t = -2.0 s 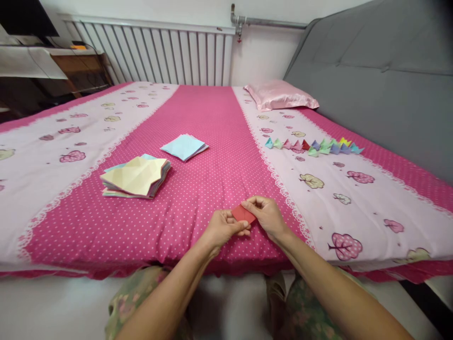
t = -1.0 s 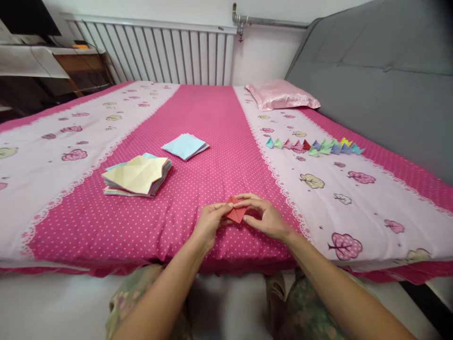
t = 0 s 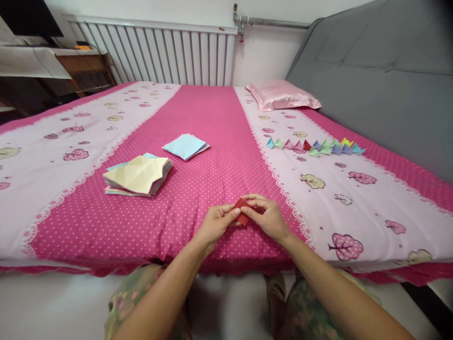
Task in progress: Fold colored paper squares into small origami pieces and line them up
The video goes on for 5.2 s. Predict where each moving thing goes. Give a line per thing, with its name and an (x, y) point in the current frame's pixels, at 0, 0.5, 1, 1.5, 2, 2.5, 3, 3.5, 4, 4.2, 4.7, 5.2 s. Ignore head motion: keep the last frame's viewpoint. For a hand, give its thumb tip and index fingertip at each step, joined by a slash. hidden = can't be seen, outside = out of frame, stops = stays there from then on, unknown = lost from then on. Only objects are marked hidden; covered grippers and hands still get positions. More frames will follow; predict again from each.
red origami paper: (241, 212) (241, 210) (240, 215) (241, 215) (238, 210) (235, 208) (238, 218) (237, 203) stops
left hand: (244, 211)/(248, 210) (242, 206)/(246, 210) (247, 214)/(243, 220) (244, 212)/(241, 218) (241, 208)/(240, 212) (242, 210)/(239, 215) (247, 217)/(243, 223) (238, 207)/(236, 207) (239, 209)/(239, 203) (240, 210)/(240, 203) (239, 205)/(240, 203) (239, 205)/(237, 198)
right hand: (242, 208)/(239, 207) (243, 206)/(246, 201) (242, 210)/(244, 210) (242, 209)/(241, 210) (244, 208)/(249, 214) (245, 208)/(247, 207) (244, 211)/(245, 213) (248, 203)/(250, 202) (247, 205)/(247, 202) (245, 208)/(245, 204) (244, 206)/(242, 206) (243, 206)/(247, 206)

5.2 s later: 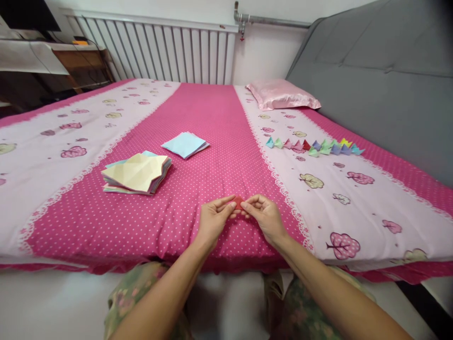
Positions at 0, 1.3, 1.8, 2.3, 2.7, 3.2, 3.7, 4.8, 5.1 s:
red origami paper: (238, 202) (236, 206) (243, 210) (244, 209) (242, 215) (235, 204) (235, 206) (230, 200) (229, 202)
left hand: (239, 203)/(236, 196) (239, 209)/(239, 209) (242, 209)/(243, 207) (239, 205)/(235, 211) (243, 210)/(240, 215) (234, 201)/(234, 202) (234, 202)/(233, 206) (237, 205)/(239, 202) (233, 208)/(236, 204)
right hand: (242, 204)/(246, 205) (239, 209)/(237, 205) (243, 202)/(243, 205) (245, 200)/(245, 201) (239, 207)/(237, 207) (239, 208)/(240, 213) (238, 210)/(237, 205) (236, 210)/(235, 205) (234, 212)/(233, 208)

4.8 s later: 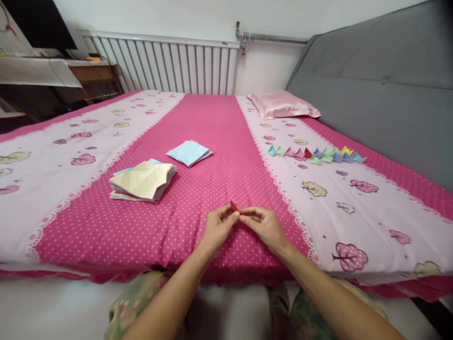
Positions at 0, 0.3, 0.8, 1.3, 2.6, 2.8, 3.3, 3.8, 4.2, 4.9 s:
red origami paper: (234, 208) (232, 210) (237, 214) (237, 214) (242, 214) (245, 217) (248, 218) (243, 211) (238, 212) (236, 217)
left hand: (241, 213)/(243, 210) (237, 216)/(240, 211) (236, 223)/(242, 210) (241, 214)/(245, 210) (246, 217)/(243, 221) (245, 219)/(242, 225) (248, 222)/(246, 227) (243, 214)/(241, 221) (241, 216)/(238, 207) (238, 217)/(240, 215)
right hand: (240, 218)/(239, 213) (238, 220)/(237, 216) (242, 222)/(235, 208) (244, 216)/(234, 207) (242, 213)/(238, 211) (244, 212)/(245, 216) (248, 211)/(250, 216) (244, 211)/(242, 211) (244, 213)/(241, 209) (243, 214)/(238, 216)

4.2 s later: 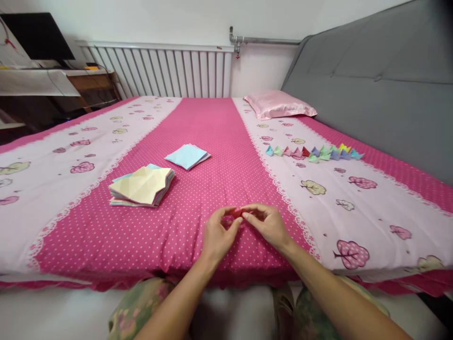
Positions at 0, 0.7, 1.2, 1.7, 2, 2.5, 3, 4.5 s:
left hand: (240, 217)/(237, 209) (238, 219)/(240, 217) (236, 219)/(239, 218) (231, 219)/(235, 215) (227, 220)/(232, 216) (228, 219)/(233, 219) (228, 223)/(234, 220) (231, 225)/(235, 222)
right hand: (244, 214)/(240, 211) (243, 216)/(238, 218) (241, 217)/(238, 218) (244, 214)/(238, 217) (246, 214)/(240, 212) (252, 217)/(243, 221) (250, 220)/(241, 223) (247, 227)/(239, 222)

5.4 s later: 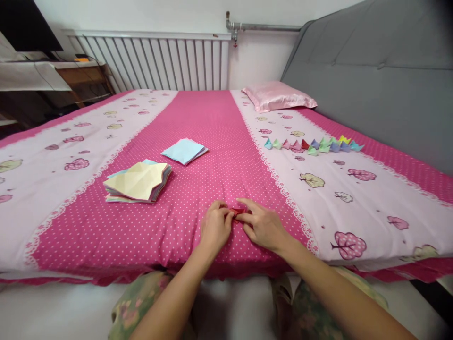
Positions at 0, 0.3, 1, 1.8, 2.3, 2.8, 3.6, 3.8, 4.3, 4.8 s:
right hand: (245, 222)/(234, 217) (245, 222)/(234, 216) (246, 216)/(239, 214) (236, 214)/(230, 214) (241, 211)/(237, 211) (238, 213)/(235, 213) (234, 214)/(232, 213) stops

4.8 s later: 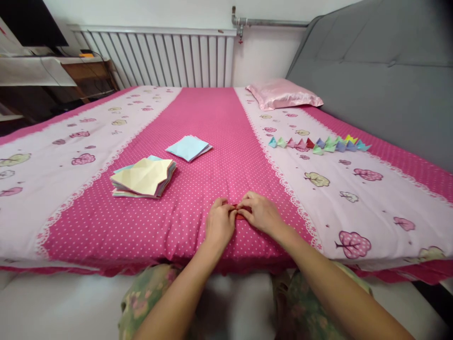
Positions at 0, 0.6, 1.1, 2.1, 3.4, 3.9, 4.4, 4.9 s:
red origami paper: (236, 210) (240, 199) (238, 199) (241, 204) (231, 200) (238, 189) (314, 163) (322, 152)
left hand: (232, 210)/(237, 209) (242, 205)/(229, 186) (242, 204)/(239, 187) (241, 203)/(247, 196) (224, 196)/(237, 190) (220, 188)/(228, 182) (242, 197)/(233, 186) (238, 196)/(234, 188)
right hand: (238, 210)/(236, 210) (244, 198)/(238, 195) (241, 203)/(236, 201) (244, 207)/(240, 207) (238, 210)/(235, 207) (243, 200)/(241, 200) (323, 171)/(316, 169) (332, 154)/(326, 154)

